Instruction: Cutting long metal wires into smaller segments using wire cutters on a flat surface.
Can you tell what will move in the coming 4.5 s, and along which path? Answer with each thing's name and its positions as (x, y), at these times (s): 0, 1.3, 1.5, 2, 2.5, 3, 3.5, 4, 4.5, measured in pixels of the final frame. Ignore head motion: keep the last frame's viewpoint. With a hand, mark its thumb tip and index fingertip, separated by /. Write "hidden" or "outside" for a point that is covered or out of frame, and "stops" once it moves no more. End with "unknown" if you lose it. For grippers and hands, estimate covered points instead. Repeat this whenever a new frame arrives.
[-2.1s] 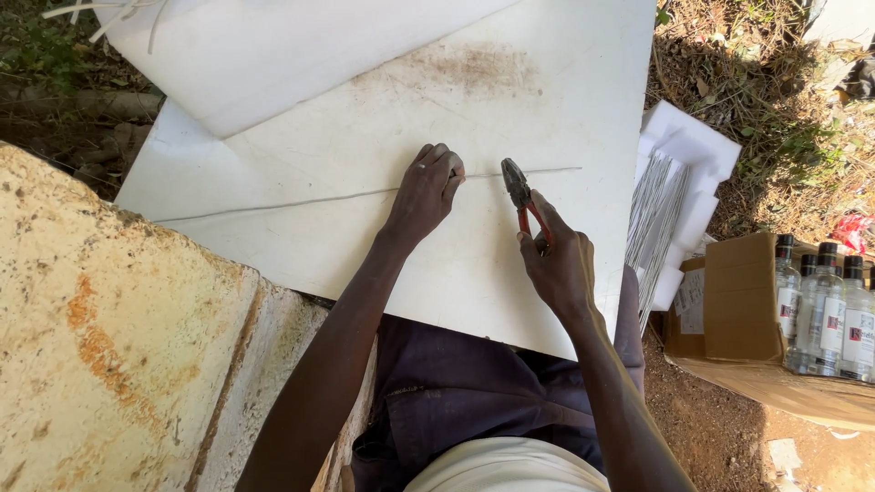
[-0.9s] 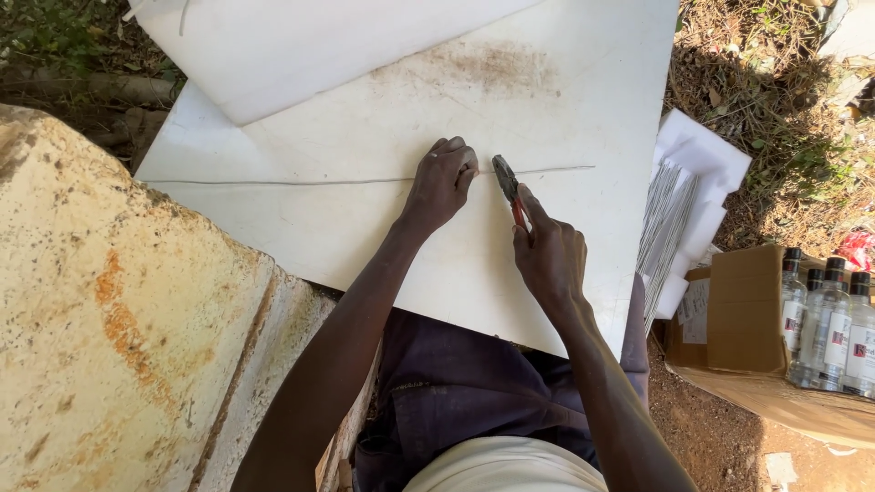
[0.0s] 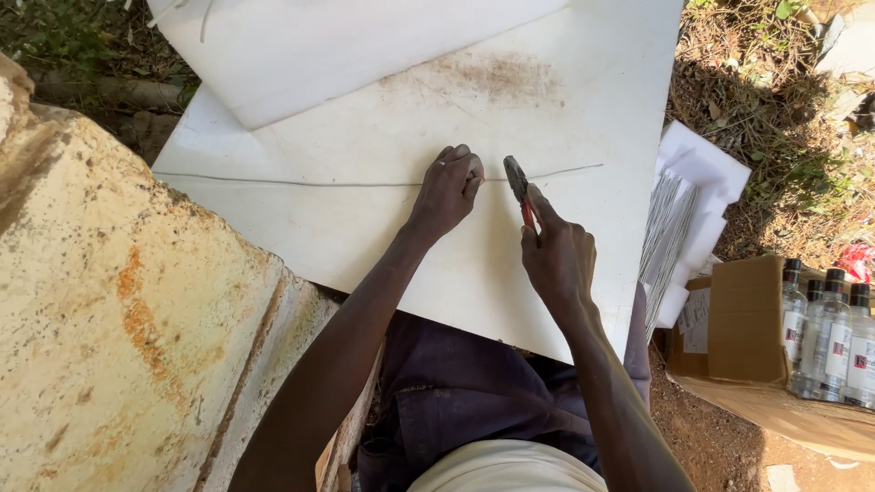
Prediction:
red-handled pliers: (524, 200) (554, 210) (561, 210) (589, 210) (597, 212) (599, 211) (588, 212) (573, 214) (598, 214)
long thin metal wire: (369, 184) (379, 189) (376, 186) (389, 180) (402, 192) (381, 171) (375, 180) stops
left hand: (477, 180)/(476, 183) (447, 188)/(449, 188) (447, 183)/(448, 184) (477, 180)/(477, 171) (506, 192)/(507, 191) (501, 178)/(502, 180) (496, 189)/(495, 190) stops
right hand: (527, 234)/(529, 187) (544, 244)/(568, 203) (549, 245)/(574, 208) (574, 237)/(595, 206) (581, 236)/(604, 206) (582, 237)/(605, 206) (578, 238)/(600, 208) (575, 247)/(583, 208) (604, 246)/(608, 207)

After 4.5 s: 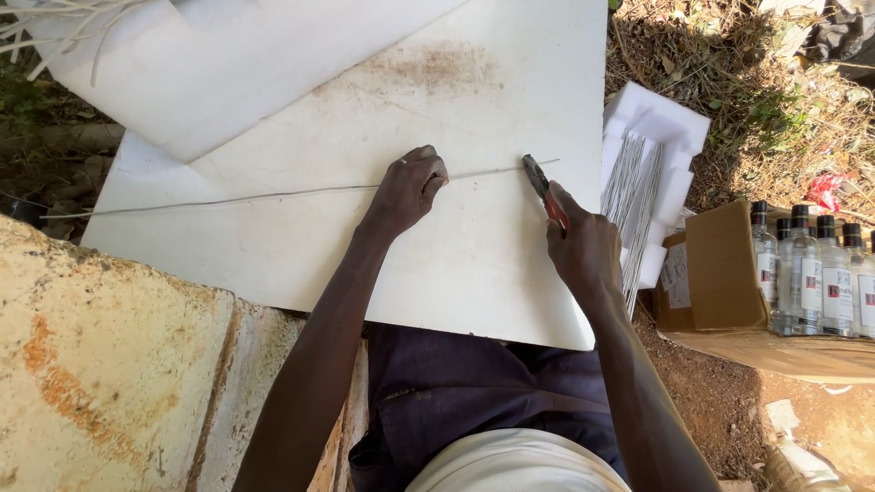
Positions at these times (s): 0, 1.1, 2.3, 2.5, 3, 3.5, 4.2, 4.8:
red-handled pliers: (545, 194) (518, 181) (473, 173) (470, 173) (453, 163) (482, 175) (501, 182) (491, 188)
long thin metal wire: (312, 191) (318, 174) (318, 167) (316, 169) (317, 169) (319, 164) (327, 163) (399, 158)
left hand: (443, 180)/(440, 185) (405, 167)/(404, 172) (407, 152)/(404, 157) (407, 156)/(403, 160) (408, 156)/(401, 165) (407, 154)/(403, 160) (357, 161)/(360, 147) (396, 162)/(397, 161)
right hand: (556, 224)/(553, 185) (523, 216)/(529, 172) (478, 206)/(481, 163) (477, 208)/(479, 163) (466, 199)/(460, 153) (487, 208)/(491, 165) (505, 215)/(514, 176) (495, 225)/(503, 183)

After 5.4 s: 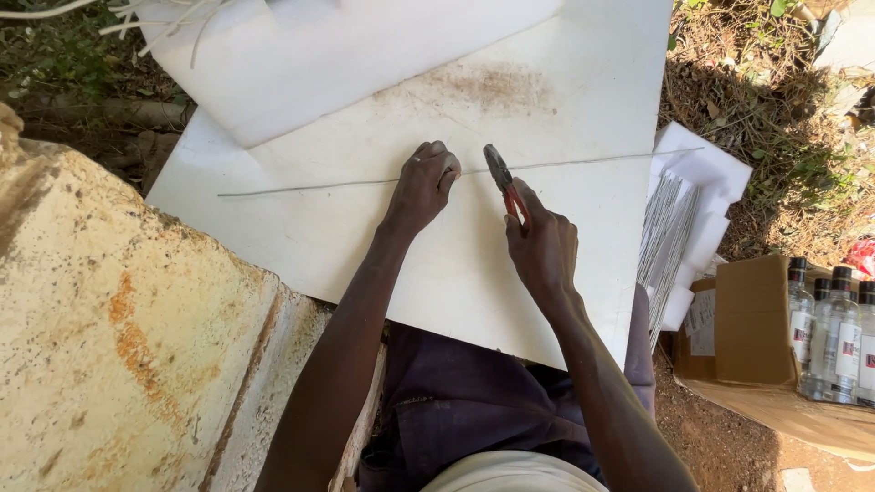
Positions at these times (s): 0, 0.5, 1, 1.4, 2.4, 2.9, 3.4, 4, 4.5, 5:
red-handled pliers: (509, 189) (525, 197) (506, 188) (490, 193) (501, 231) stops
long thin metal wire: (462, 172) (475, 173) (476, 172) (482, 174) (611, 183) (628, 179) (634, 180) (744, 273) (721, 276) (728, 235)
left hand: (455, 173)/(455, 176) (412, 178)/(411, 171) (400, 171)/(400, 174) (400, 172)/(400, 175) (505, 160)/(498, 165) (514, 161)/(507, 165) (518, 133)/(530, 108) (682, 267)/(705, 252) (725, 302)/(722, 335) (706, 168)/(711, 184)
right hand: (511, 221)/(516, 181) (524, 228)/(537, 193) (507, 222)/(517, 182) (494, 224)/(500, 186) (631, 191)/(631, 189) (645, 187)/(644, 193) (787, 289)/(779, 281) (736, 292)/(712, 285) (713, 261)/(691, 259) (738, 327)/(713, 321)

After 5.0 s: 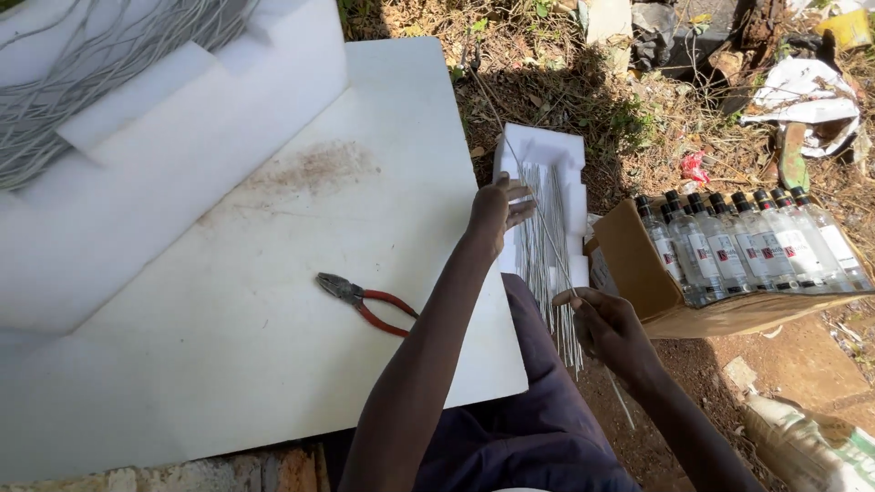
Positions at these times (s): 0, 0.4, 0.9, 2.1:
long thin metal wire: (541, 225) (488, 192) (532, 216) (522, 215)
left hand: (504, 177)/(520, 184) (435, 91)/(451, 98) (510, 163)/(524, 178) (501, 165)/(514, 187)
right hand: (574, 302)/(558, 305) (574, 353)/(570, 359) (538, 221)/(529, 211) (529, 228)/(520, 214)

